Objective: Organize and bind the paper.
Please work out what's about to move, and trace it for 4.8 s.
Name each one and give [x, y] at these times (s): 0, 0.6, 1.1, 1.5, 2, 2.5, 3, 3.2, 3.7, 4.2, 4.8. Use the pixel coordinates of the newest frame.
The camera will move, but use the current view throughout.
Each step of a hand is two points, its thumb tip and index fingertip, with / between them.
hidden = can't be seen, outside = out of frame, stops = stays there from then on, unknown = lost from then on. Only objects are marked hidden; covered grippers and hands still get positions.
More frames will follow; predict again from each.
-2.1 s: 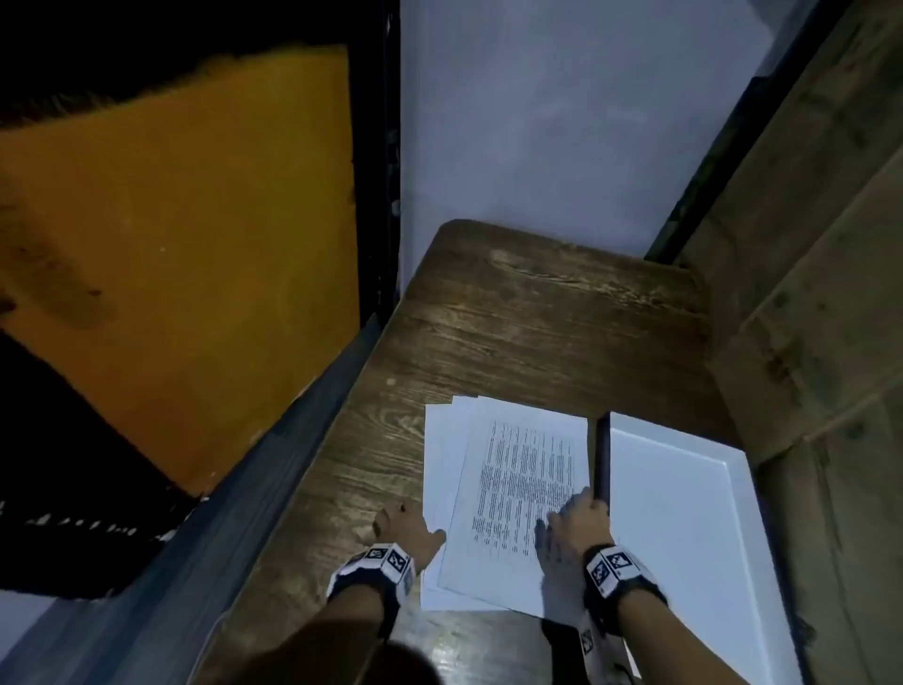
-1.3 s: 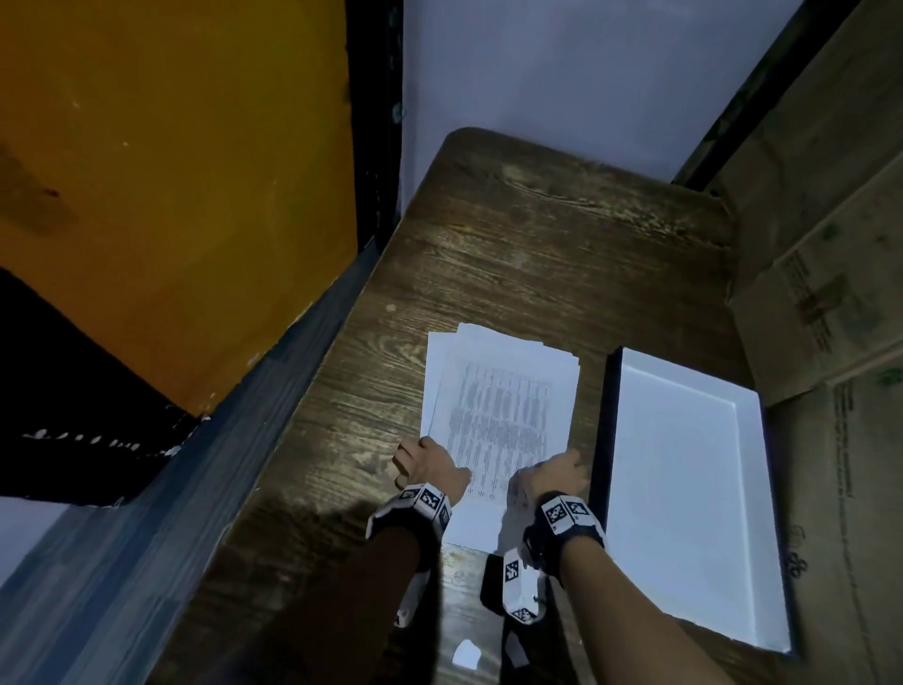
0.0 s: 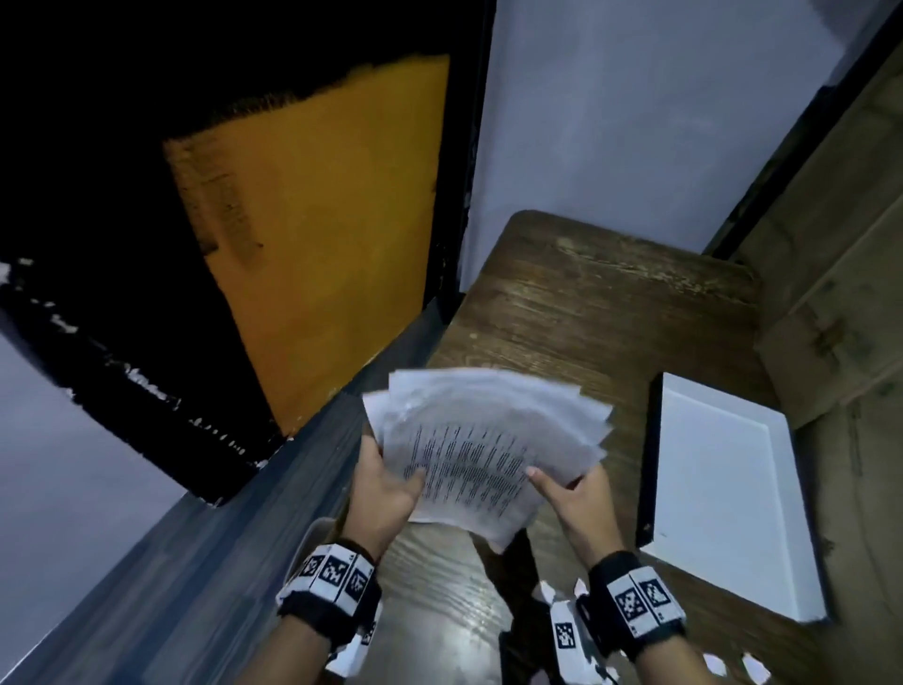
stack of printed paper sheets: [484, 449] [429, 468] [433, 477] [440, 449] [422, 508] [423, 487] [427, 471] [444, 486] [448, 513] [457, 509] [437, 522]
left hand: [428, 467]/[402, 420] [397, 455]/[388, 379] [350, 468]/[343, 441] [329, 477]/[319, 467] [309, 517]/[290, 501] [340, 464]/[330, 456] [402, 422]/[423, 382] [360, 473]/[355, 402] [387, 472]/[378, 431] [397, 485]/[392, 458] [388, 496]/[387, 455]
right hand: [529, 471]/[539, 439] [491, 443]/[477, 433] [557, 492]/[578, 441] [542, 480]/[547, 467] [533, 515]/[529, 497] [537, 526]/[545, 497] [492, 464]/[480, 441] [513, 471]/[505, 443] [514, 520]/[533, 472] [522, 513]/[520, 485] [507, 526]/[513, 482]

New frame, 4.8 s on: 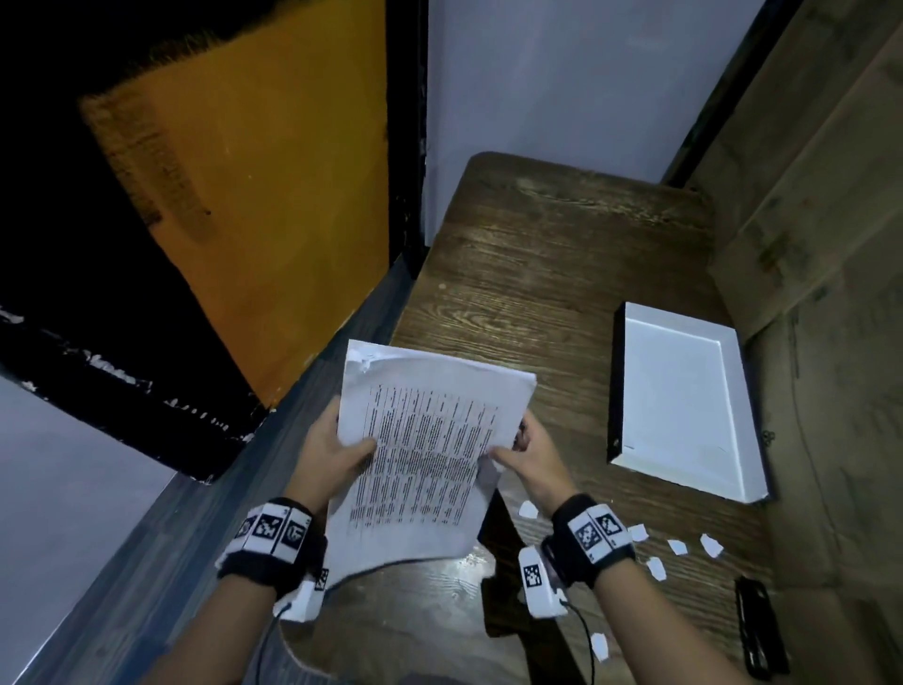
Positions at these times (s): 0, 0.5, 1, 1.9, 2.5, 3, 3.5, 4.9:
stack of printed paper sheets: [425, 458] [410, 523] [441, 506] [467, 499] [462, 519] [466, 533] [467, 530] [472, 560]
black stapler: [761, 627] [761, 627] [722, 567] [655, 460] [555, 405] [579, 431] [593, 443] [579, 421]
left hand: [376, 440]/[369, 403] [383, 466]/[399, 429] [437, 438]/[441, 414] [470, 435]/[479, 393] [468, 445]/[489, 417] [459, 454]/[481, 424] [456, 460]/[478, 432] [505, 467]/[510, 438]
right hand: [489, 453]/[492, 414] [483, 489]/[472, 457] [711, 568]/[740, 559] [630, 433]/[644, 423] [538, 364]/[545, 366] [553, 394]/[566, 391] [563, 407]/[584, 401] [551, 380]/[555, 391]

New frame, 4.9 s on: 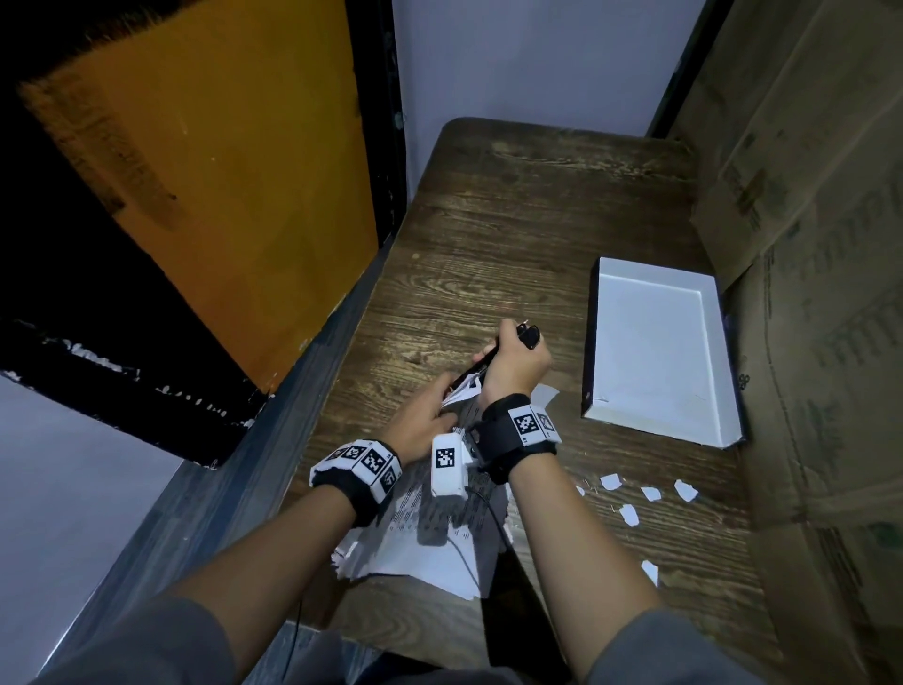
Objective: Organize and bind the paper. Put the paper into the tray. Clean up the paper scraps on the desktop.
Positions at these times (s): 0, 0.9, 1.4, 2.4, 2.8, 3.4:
stack of printed paper sheets: [427, 508] [474, 367] [616, 335] [661, 334] [666, 330] hidden
black stapler: [497, 354] [719, 534] [727, 557] stops
left hand: [457, 418]/[464, 391] [447, 320]/[467, 303] [565, 270]/[578, 248] [619, 356]/[605, 335] [634, 351]/[622, 329] unknown
right hand: [498, 330]/[502, 339] [735, 540]/[738, 534] [658, 394]/[655, 367] [690, 381]/[703, 366] [687, 373]/[717, 347] unknown

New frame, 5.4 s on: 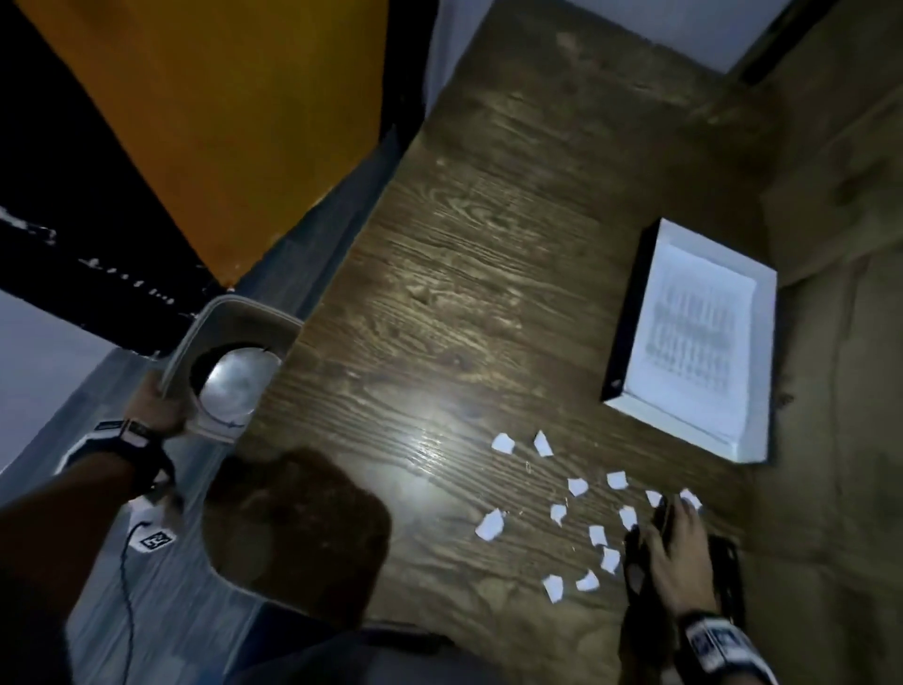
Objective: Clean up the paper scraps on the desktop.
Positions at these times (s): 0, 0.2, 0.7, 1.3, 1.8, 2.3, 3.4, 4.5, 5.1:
small gray trash bin: hidden [239, 374] [238, 383] [238, 390] [233, 386] [237, 379] [258, 375] stops
bunch of white paper scraps: [578, 511] [578, 511] [549, 507] [519, 492] [534, 501] [538, 505] [494, 457] [482, 472] [475, 433]

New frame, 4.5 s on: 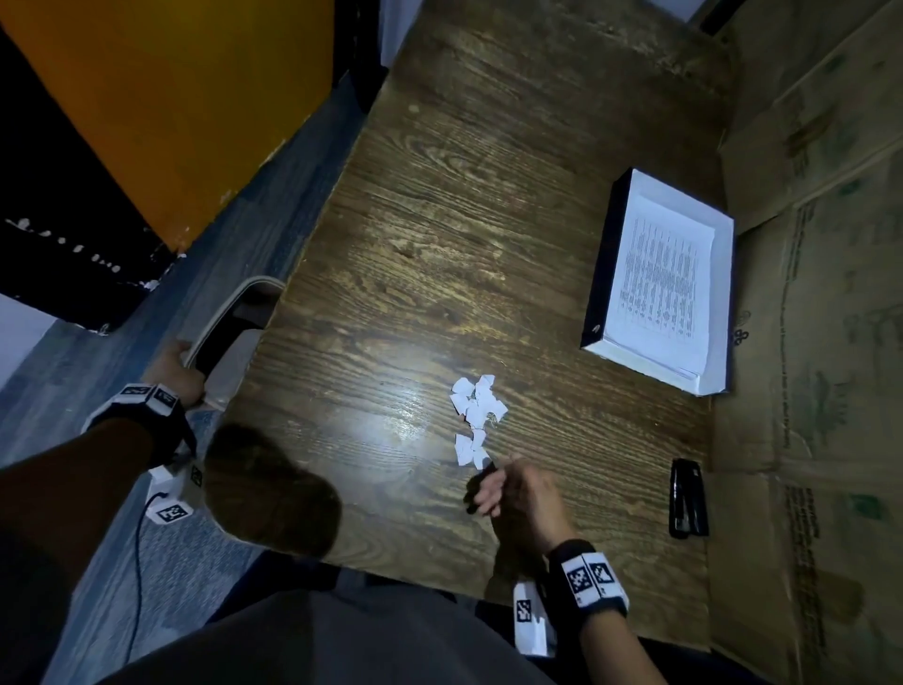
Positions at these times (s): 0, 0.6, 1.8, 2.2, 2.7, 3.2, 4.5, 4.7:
bunch of white paper scraps: [477, 417] [467, 382] [422, 375] [411, 375] [411, 375] [407, 374] [337, 355] [341, 353]
left hand: [195, 379]/[188, 350] [198, 374]/[185, 353] [190, 385]/[187, 358] [181, 393]/[185, 367] [193, 389]/[187, 362] [196, 378]/[190, 359] [190, 382]/[186, 359] [184, 378]/[177, 352]
right hand: [511, 455]/[482, 488] [531, 371]/[516, 363] [406, 418]/[439, 379] [501, 403]/[541, 393] [476, 442]/[508, 414] [397, 406]/[438, 385] [368, 344]/[348, 361] [395, 333]/[377, 328]

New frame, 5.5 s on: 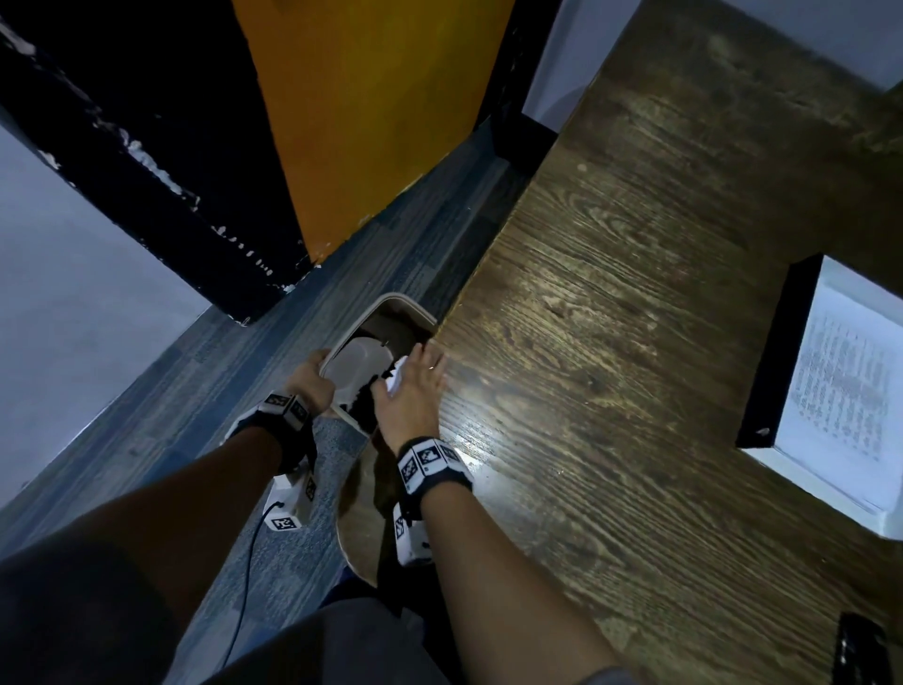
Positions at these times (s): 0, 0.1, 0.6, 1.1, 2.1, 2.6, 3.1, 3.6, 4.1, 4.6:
small gray trash bin: [374, 359] [373, 357] [376, 366] [372, 374] [361, 386] [356, 376] [352, 394] [349, 400] [353, 393] [356, 386]
bunch of white paper scraps: [397, 374] [398, 379] [408, 401] [405, 394] [334, 421] stops
left hand: [326, 387]/[332, 357] [329, 385]/[332, 359] [332, 390]/[337, 363] [324, 397]/[337, 370] [307, 408]/[320, 383] [306, 412]/[314, 386] [295, 415]/[308, 390] [283, 426]/[300, 398] [289, 417]/[303, 390] [297, 418]/[310, 393]
right hand: [382, 377]/[423, 343] [373, 375]/[396, 336] [606, 405]/[631, 414] [391, 401]/[435, 375] [543, 503]/[583, 501] [331, 443]/[355, 393] [405, 548]/[380, 561] [381, 448]/[368, 456] [588, 499]/[628, 499] [346, 457]/[324, 434]

